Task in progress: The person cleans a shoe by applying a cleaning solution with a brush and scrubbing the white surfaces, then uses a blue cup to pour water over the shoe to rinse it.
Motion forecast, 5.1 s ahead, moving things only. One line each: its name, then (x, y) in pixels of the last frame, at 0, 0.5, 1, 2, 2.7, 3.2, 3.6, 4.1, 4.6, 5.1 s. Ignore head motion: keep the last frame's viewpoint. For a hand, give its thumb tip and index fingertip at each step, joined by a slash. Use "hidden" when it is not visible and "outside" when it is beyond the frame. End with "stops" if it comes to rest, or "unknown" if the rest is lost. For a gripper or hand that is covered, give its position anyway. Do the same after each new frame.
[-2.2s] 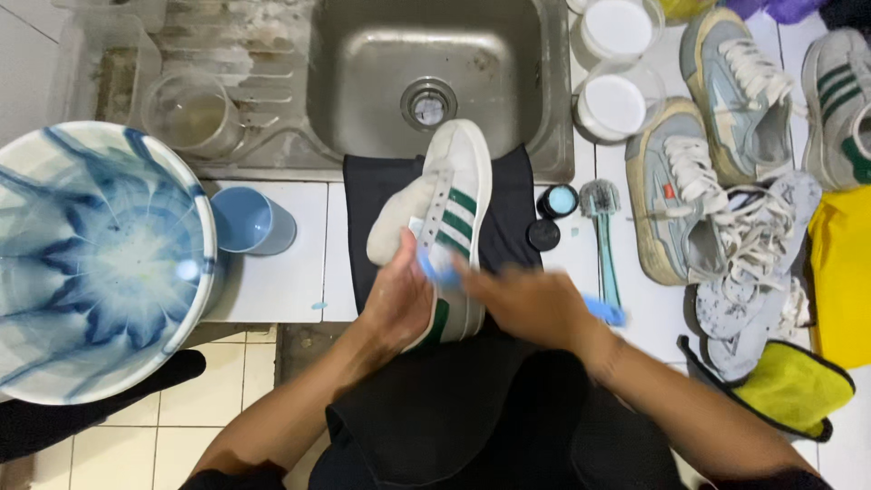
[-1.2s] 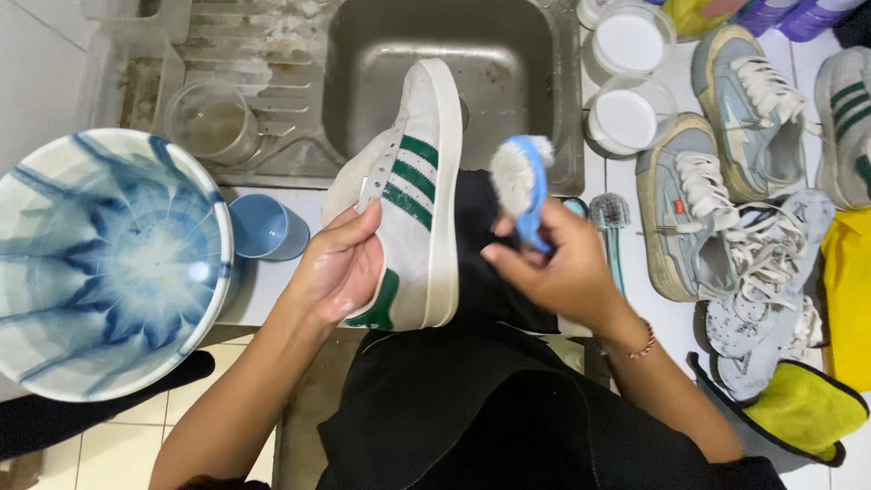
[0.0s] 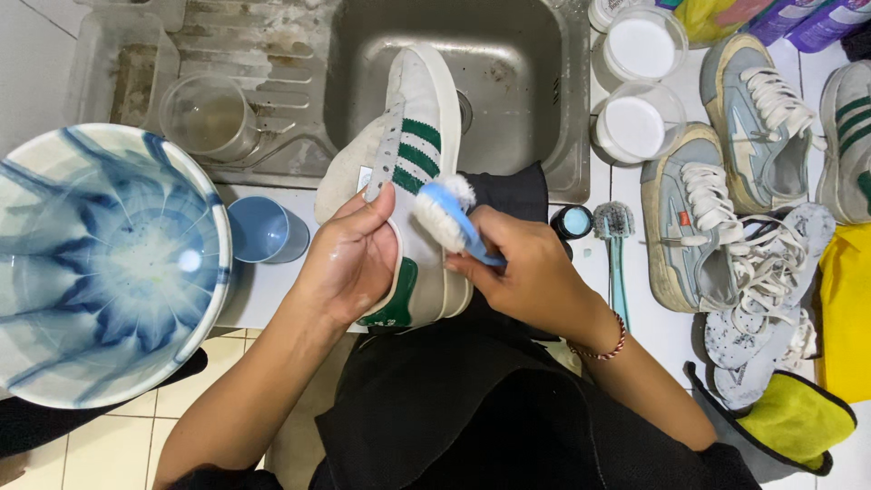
white sneaker with green stripes: (408, 184) (411, 200) (402, 228) (430, 211) (439, 202) (428, 207) (438, 242) (435, 269) stops
blue long-handled brush: (476, 245) (499, 224) (544, 193) (659, 219) (618, 266) (611, 265) (560, 240) (481, 260) (535, 215) (507, 218)
left hand: (384, 183)/(405, 175) (379, 190)/(400, 178) (377, 223)/(394, 207) (429, 229)/(446, 209) (474, 239)/(462, 211) (440, 226)/(449, 205) (426, 210)/(435, 210) (415, 221)/(418, 255) (414, 241)/(446, 260) (418, 231)/(449, 249)
right hand: (454, 256)/(472, 250) (458, 241)/(470, 212) (495, 195)/(493, 180) (650, 221)/(647, 211) (601, 257)/(609, 267) (592, 255)/(607, 260) (501, 255)/(500, 236) (436, 265)/(463, 270) (494, 216)/(486, 227) (451, 211)/(482, 239)

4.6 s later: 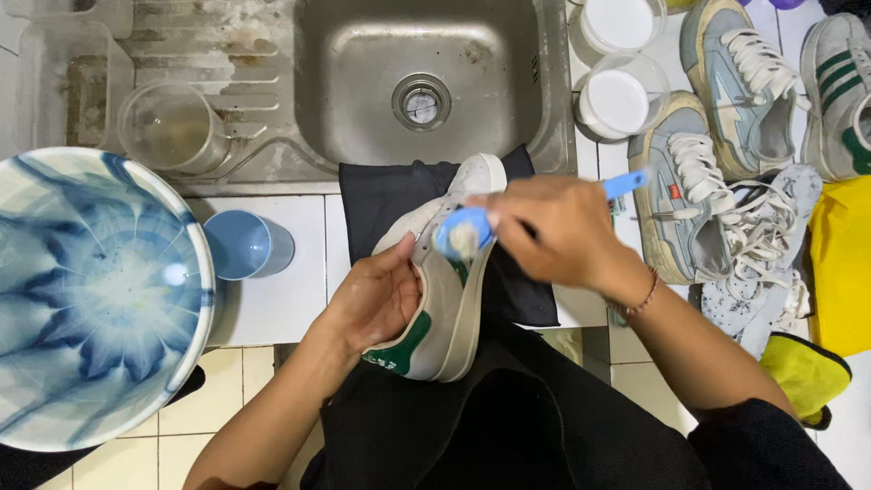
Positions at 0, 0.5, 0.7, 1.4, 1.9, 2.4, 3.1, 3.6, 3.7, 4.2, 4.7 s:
white sneaker with green stripes: (438, 272) (435, 275) (429, 263) (429, 265) (433, 269) (442, 269) (447, 266) (463, 257) (466, 256) (464, 248) (462, 268)
blue long-handled brush: (531, 211) (500, 213) (490, 233) (493, 236) (499, 231) (535, 170) (520, 154) (554, 114) (533, 96) (542, 113) (522, 94)
left hand: (407, 244)/(441, 261) (409, 233)/(443, 248) (417, 236)/(442, 257) (421, 235)/(436, 258) (414, 240)/(436, 257) (409, 234)/(468, 261) (371, 232)/(467, 243) (353, 246)/(460, 237) (371, 241)/(460, 242) (376, 194)/(478, 186) (364, 203)/(489, 190)
right hand: (488, 217)/(480, 226) (443, 212)/(477, 236) (430, 240)/(462, 256) (434, 252)/(470, 269) (461, 204)/(494, 223) (488, 169)/(517, 188) (474, 159)/(499, 177) (524, 89)/(506, 103) (518, 62)/(477, 106) (510, 77)/(480, 98) (480, 133)/(505, 154)

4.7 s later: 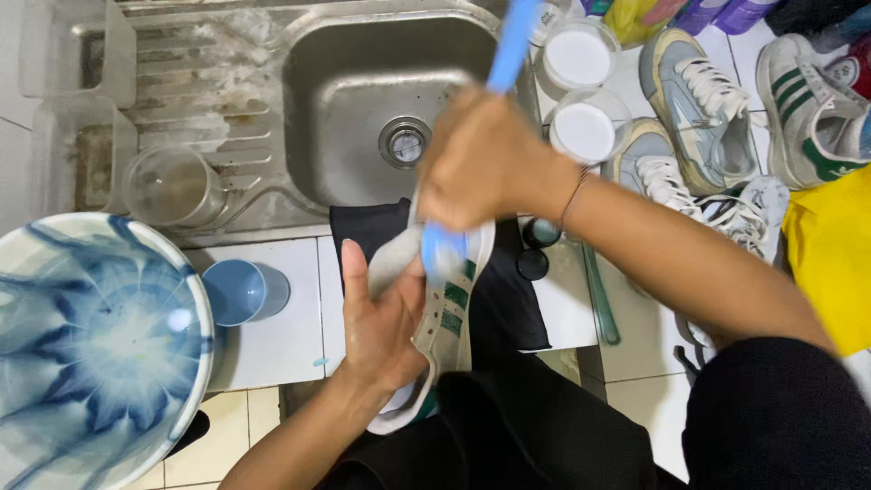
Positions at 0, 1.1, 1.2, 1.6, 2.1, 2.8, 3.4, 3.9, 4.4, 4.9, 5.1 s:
white sneaker with green stripes: (438, 302) (437, 292) (441, 305) (430, 296) (421, 296) (422, 294) (422, 277) (413, 267) (427, 262) stops
blue long-handled brush: (479, 143) (498, 135) (468, 199) (483, 196) (496, 204) (514, 252) (549, 212) (456, 227) (483, 208) (466, 192) (495, 223)
left hand: (344, 250)/(459, 229) (347, 266)/(431, 241) (351, 262)/(437, 242) (356, 261)/(427, 243) (351, 262)/(422, 244) (350, 268)/(416, 254) (342, 263)/(409, 241) (343, 230)/(407, 212) (445, 210)/(455, 202) (408, 218)/(434, 213) (402, 221)/(433, 216)
right hand: (446, 179)/(469, 196) (454, 150)/(479, 158) (461, 142)/(487, 153) (428, 230)/(456, 258) (444, 220)/(471, 232) (478, 254)/(495, 264) (555, 216)/(552, 205) (461, 249)/(454, 218) (459, 219)/(436, 190) (450, 196)/(423, 171) (476, 230)/(444, 211)

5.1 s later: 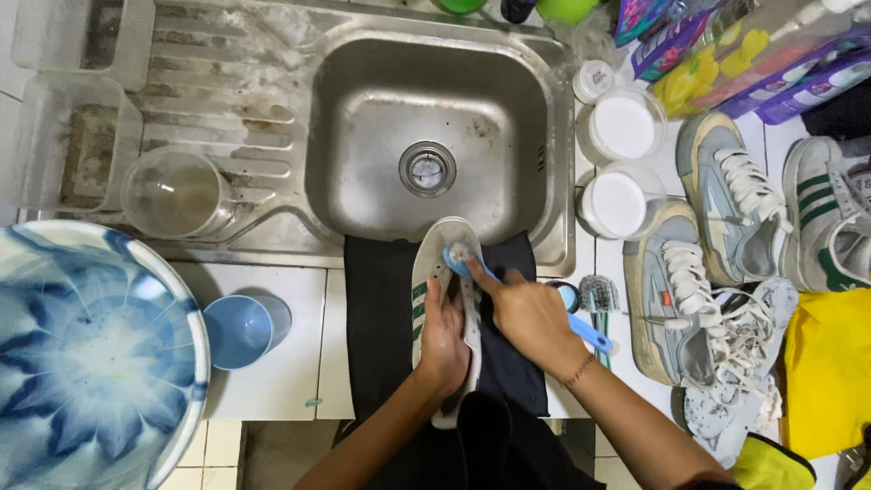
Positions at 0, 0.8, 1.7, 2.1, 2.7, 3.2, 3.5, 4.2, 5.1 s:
white sneaker with green stripes: (444, 313) (451, 310) (446, 313) (446, 313) (446, 313) (446, 313) (446, 313) (448, 287) (429, 203)
blue long-handled brush: (524, 299) (545, 291) (538, 293) (510, 321) (505, 327) stops
blue plastic cup: (245, 329) (245, 329) (245, 329) (245, 329) (245, 329) (101, 340) (108, 370) (568, 182) (568, 83)
left hand: (425, 276)/(453, 267) (428, 272)/(452, 274) (430, 338)/(438, 343) (416, 357)/(409, 352) (370, 389)/(370, 388) (256, 455)/outside (298, 383)/(318, 415) (465, 194)/(455, 199) (433, 88)/(434, 88)
right hand: (500, 298)/(469, 270) (524, 287)/(501, 253) (531, 283)/(539, 243) (497, 311)/(501, 280) (275, 396)/(249, 295) (142, 340)/(15, 372) (154, 384)/(47, 405) (548, 244)/(579, 123) (542, 137)/(586, 26)

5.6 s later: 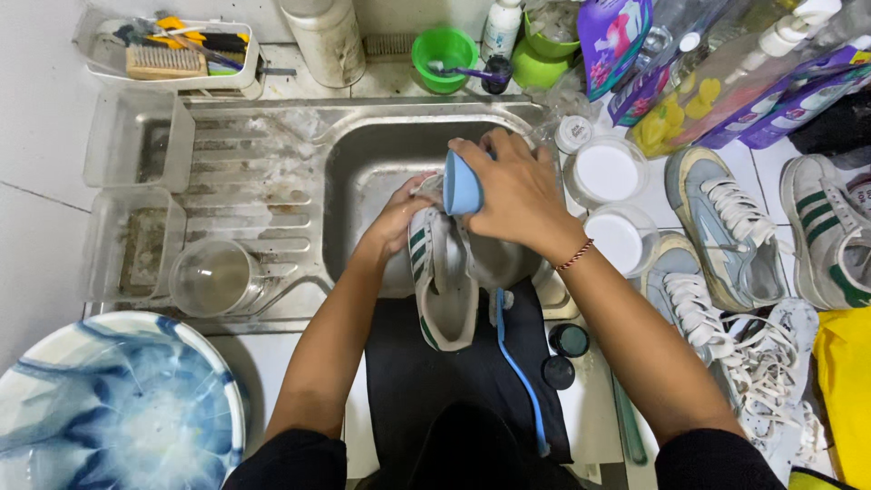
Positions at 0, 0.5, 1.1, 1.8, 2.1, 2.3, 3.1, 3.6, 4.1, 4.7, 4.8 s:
white sneaker with green stripes: (444, 265) (454, 273) (434, 269) (425, 246) (427, 237) (428, 230) (466, 234) (468, 231) (462, 226) (452, 231) (459, 230)
blue plastic cup: (464, 182) (482, 237) (125, 368) (60, 375) (344, 223) (483, 187) (565, 224) (604, 214) (618, 160) (581, 128) (594, 127)
left hand: (434, 201)/(435, 177) (426, 198)/(414, 199) (405, 221)/(428, 218) (374, 190)/(404, 193) (371, 186)/(395, 183) (385, 190)/(412, 187) (427, 196)/(464, 197) (426, 212)/(474, 204) (422, 217)/(454, 212) (444, 220)/(459, 217) (438, 219)/(456, 215)
right hand: (466, 222)/(453, 145) (497, 273)/(473, 210) (176, 384)/(51, 393) (96, 421)/(12, 337) (351, 289)/(301, 165) (475, 246)/(467, 133) (557, 273)/(572, 174) (575, 260)/(637, 157) (552, 188)/(688, 137) (533, 137)/(646, 121) (546, 144)/(658, 108)

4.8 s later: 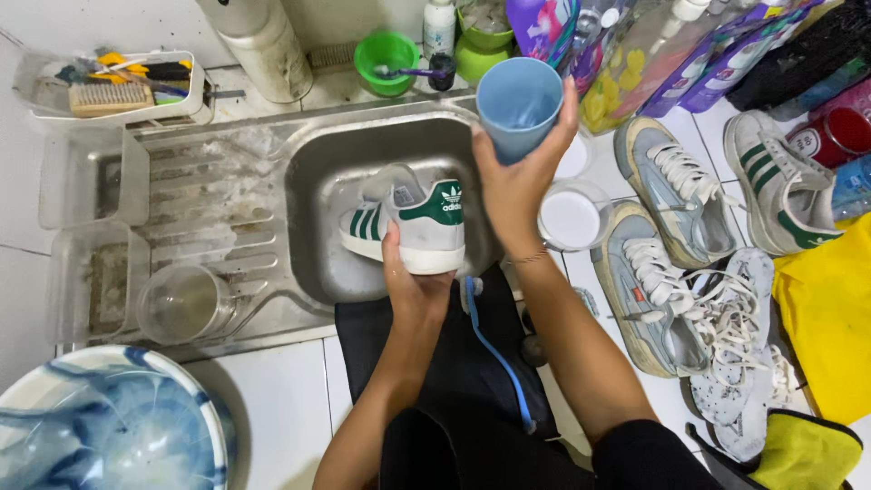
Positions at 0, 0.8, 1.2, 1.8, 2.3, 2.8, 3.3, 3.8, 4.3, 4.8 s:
white sneaker with green stripes: (406, 220) (401, 217) (401, 218) (401, 220) (395, 220) (409, 223) (396, 224) (395, 237) (365, 239) (370, 239)
blue plastic cup: (519, 108) (514, 189) (518, 190) (516, 192) (515, 186) (499, 185) (482, 191) (516, 128) (434, 129) (432, 181)
left hand: (387, 214)/(410, 209) (384, 218)/(409, 206) (385, 218)/(408, 204) (383, 220)/(405, 203) (369, 214)/(395, 199) (376, 226)/(416, 206) (374, 233)/(438, 219) (372, 250)/(415, 232) (366, 251)/(402, 239) (364, 238)/(404, 224)
right hand: (477, 129)/(568, 82) (465, 231)/(561, 158) (477, 234)/(570, 156) (478, 236)/(568, 156) (501, 233)/(550, 139) (515, 226)/(487, 149) (497, 232)/(454, 161) (521, 183)/(477, 102) (419, 172)/(456, 87) (411, 225)/(460, 154)

